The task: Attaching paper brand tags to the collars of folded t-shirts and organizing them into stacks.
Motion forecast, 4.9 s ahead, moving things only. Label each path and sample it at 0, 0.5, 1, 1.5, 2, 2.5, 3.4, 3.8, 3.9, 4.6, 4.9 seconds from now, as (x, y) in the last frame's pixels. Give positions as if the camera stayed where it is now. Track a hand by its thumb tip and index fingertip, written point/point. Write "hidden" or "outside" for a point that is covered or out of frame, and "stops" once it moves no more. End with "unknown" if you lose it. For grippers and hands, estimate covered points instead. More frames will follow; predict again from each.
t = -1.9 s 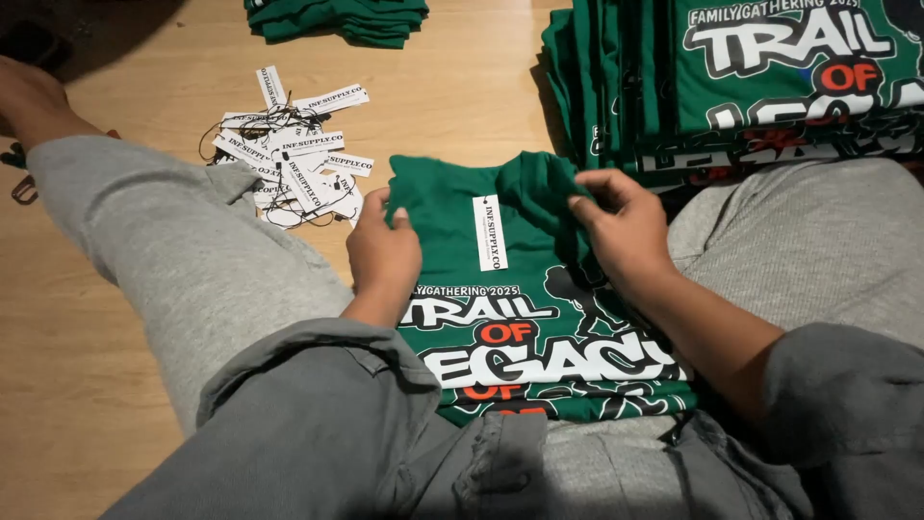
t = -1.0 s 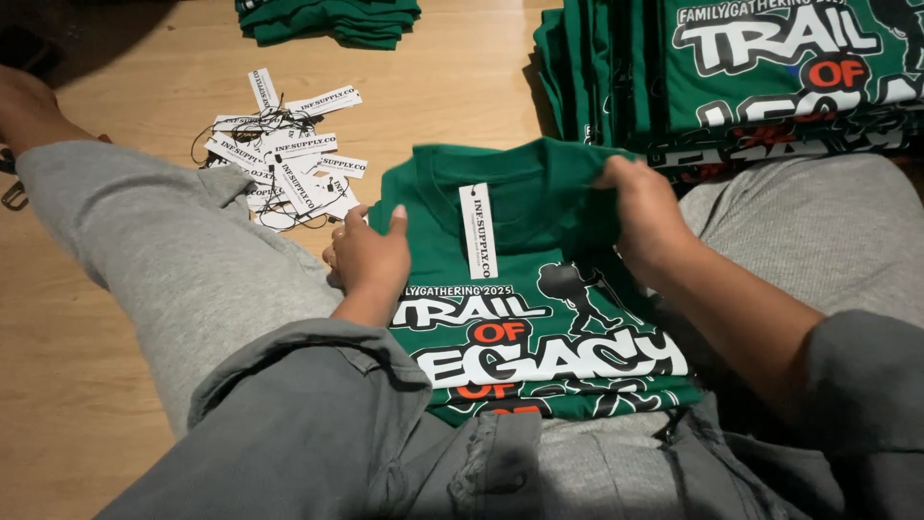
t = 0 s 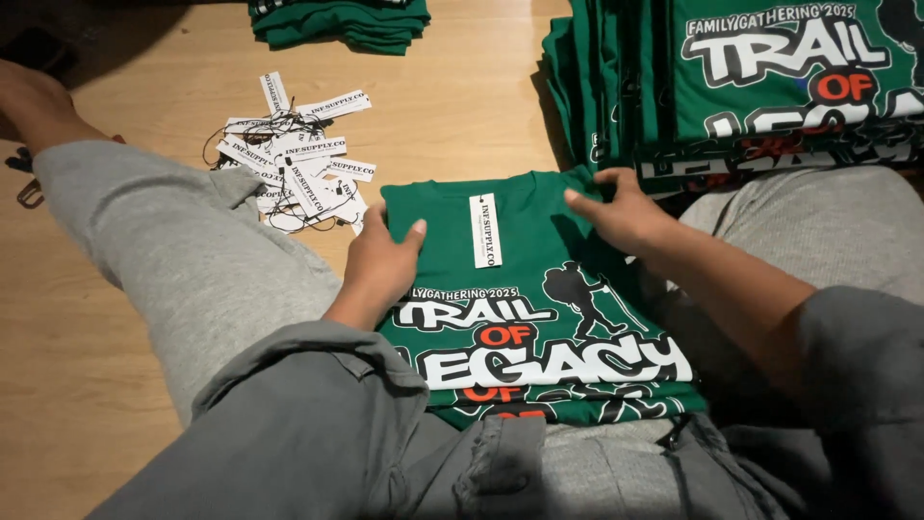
green folded t-shirt with tag: (517, 286) (511, 275) (504, 278) (492, 293) (492, 294) (492, 290) (489, 281) (492, 234) (508, 189) outside outside
left hand: (425, 226)/(388, 212) (416, 222)/(390, 193) (429, 248)/(424, 229) (406, 275)/(408, 240) (427, 261)/(426, 229) (433, 267)/(425, 223) (419, 243)/(423, 188) (413, 182)/(414, 121) (430, 131)/(432, 61) outside outside
right hand: (565, 196)/(603, 182) (564, 211)/(587, 169) (559, 239)/(579, 207) (590, 277)/(561, 237) (566, 245)/(545, 205) (555, 258)/(537, 214) (582, 246)/(544, 190) (581, 174)/(538, 121) (620, 122)/(575, 67) outside outside

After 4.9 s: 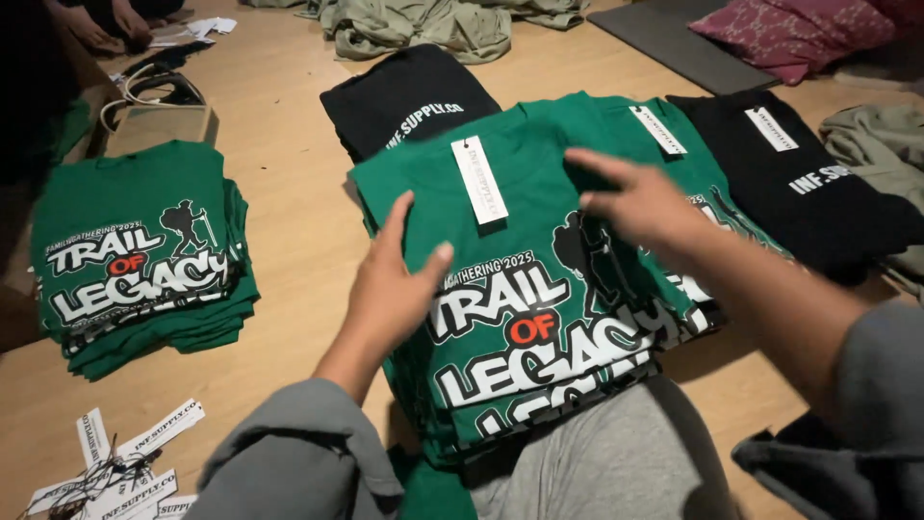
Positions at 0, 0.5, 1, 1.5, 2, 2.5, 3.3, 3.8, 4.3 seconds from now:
green folded t-shirt with tag: (513, 257) (524, 265) (549, 288) stops
left hand: (449, 254)/(409, 194) (462, 270)/(415, 198) (338, 363)/(310, 331) outside outside outside outside outside outside
right hand: (584, 208)/(565, 157) (619, 222)/(586, 171) (475, 285)/(448, 246) outside outside/(388, 517) outside outside stops

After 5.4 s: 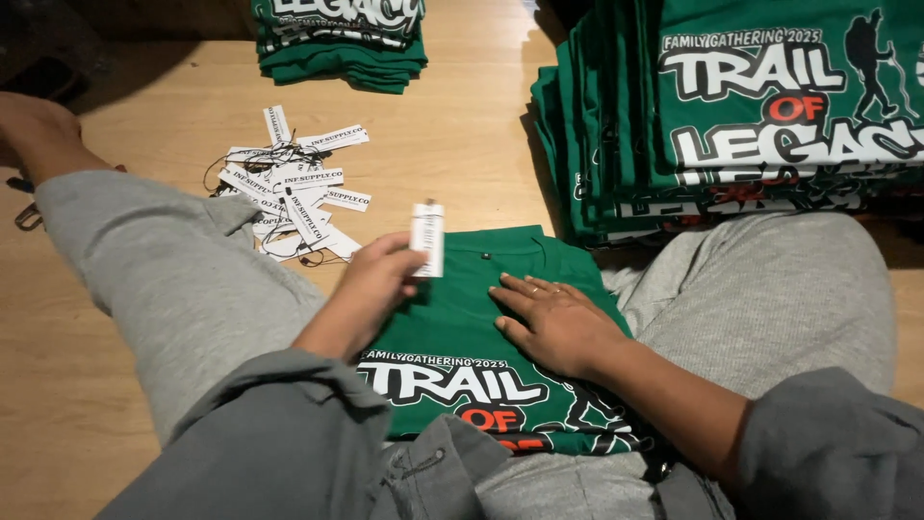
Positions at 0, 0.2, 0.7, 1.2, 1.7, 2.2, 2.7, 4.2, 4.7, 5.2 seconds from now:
white paper brand tag: (427, 240) (486, 261) (496, 307) (494, 316) (500, 310) (479, 283) (430, 254) (380, 271) (383, 271) (369, 263)
left hand: (426, 255)/(426, 238) (485, 278)/(481, 261) (488, 318)/(497, 296) (502, 315)/(508, 302) (498, 315)/(500, 306) (468, 297)/(469, 295) (425, 273)/(429, 268) (492, 284)/(484, 288) (497, 291)/(495, 290) (464, 294)/(458, 299)
right hand: (498, 319)/(492, 294) (504, 315)/(507, 267) (507, 288)/(503, 268) (515, 302)/(516, 296) (514, 288)/(516, 284) (509, 296)/(509, 289) (513, 306)/(497, 290) (515, 297)/(513, 292) (509, 298)/(506, 291) (511, 308)/(509, 290)

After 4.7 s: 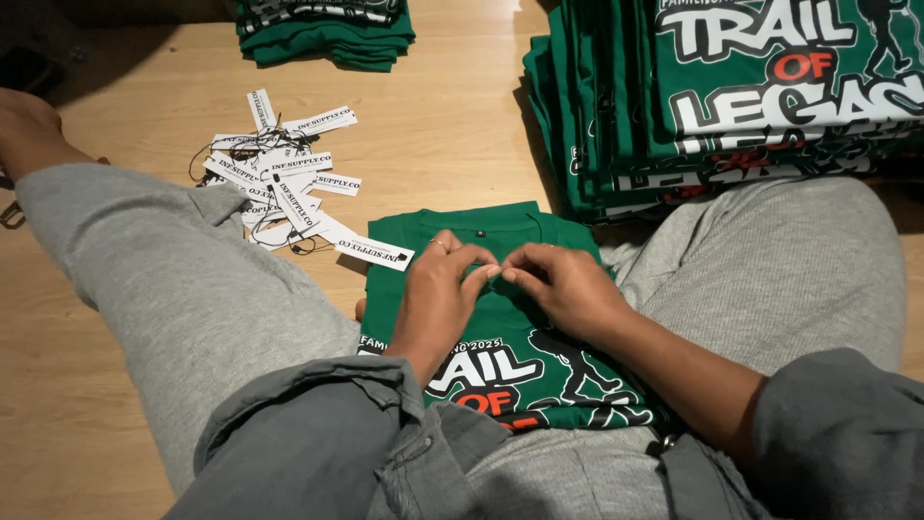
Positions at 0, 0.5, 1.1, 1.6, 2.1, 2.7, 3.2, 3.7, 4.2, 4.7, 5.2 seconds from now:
white paper brand tag: (375, 253) (362, 245) (365, 250) (359, 267) (357, 275) (368, 250) (347, 264) stops
left hand: (493, 269)/(491, 268) (461, 274)/(455, 279) (462, 279)/(454, 287) (461, 288)/(451, 293) (453, 242)/(447, 247) (471, 262)/(465, 263) (471, 256)/(463, 261) (478, 271)/(478, 269) stops
right hand: (506, 276)/(503, 270) (509, 286)/(506, 268) (498, 287)/(474, 249) (489, 268)/(465, 253) (486, 278)/(468, 264) (495, 275)/(498, 252) (493, 270)/(493, 260) (491, 278)/(497, 268) (498, 275)/(492, 264) (498, 275)/(494, 266) (490, 276)/(497, 273)

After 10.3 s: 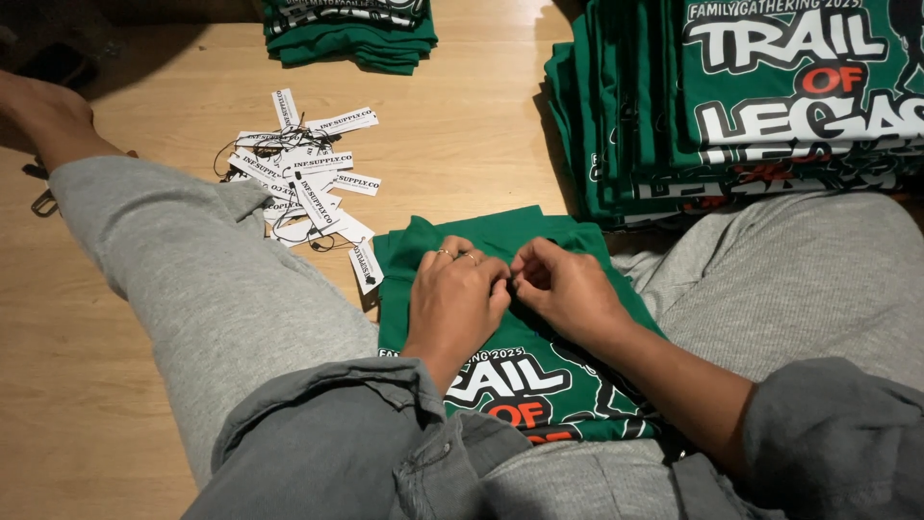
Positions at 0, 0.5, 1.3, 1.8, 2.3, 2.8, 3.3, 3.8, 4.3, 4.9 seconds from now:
white paper brand tag: (365, 267) (365, 266) (366, 268) (365, 268) (365, 268) (366, 266) (408, 231) (399, 274) (478, 300) (478, 300)
left hand: (500, 284)/(504, 280) (500, 285)/(496, 282) (503, 282)/(501, 276) (494, 282)/(498, 277) (501, 283)/(500, 278) (496, 280)/(495, 277) (492, 280)/(491, 274) (469, 272)/(489, 245) (493, 244)/(470, 248) (436, 243)/(416, 219)
right hand: (512, 287)/(517, 271) (512, 287)/(518, 280) (511, 278)/(516, 278) (515, 278)/(514, 276) (513, 277)/(520, 284) (531, 259)/(533, 262) (600, 232)/(589, 233) (572, 234)/(564, 246) (509, 291)/(503, 274) (513, 290)/(510, 257)

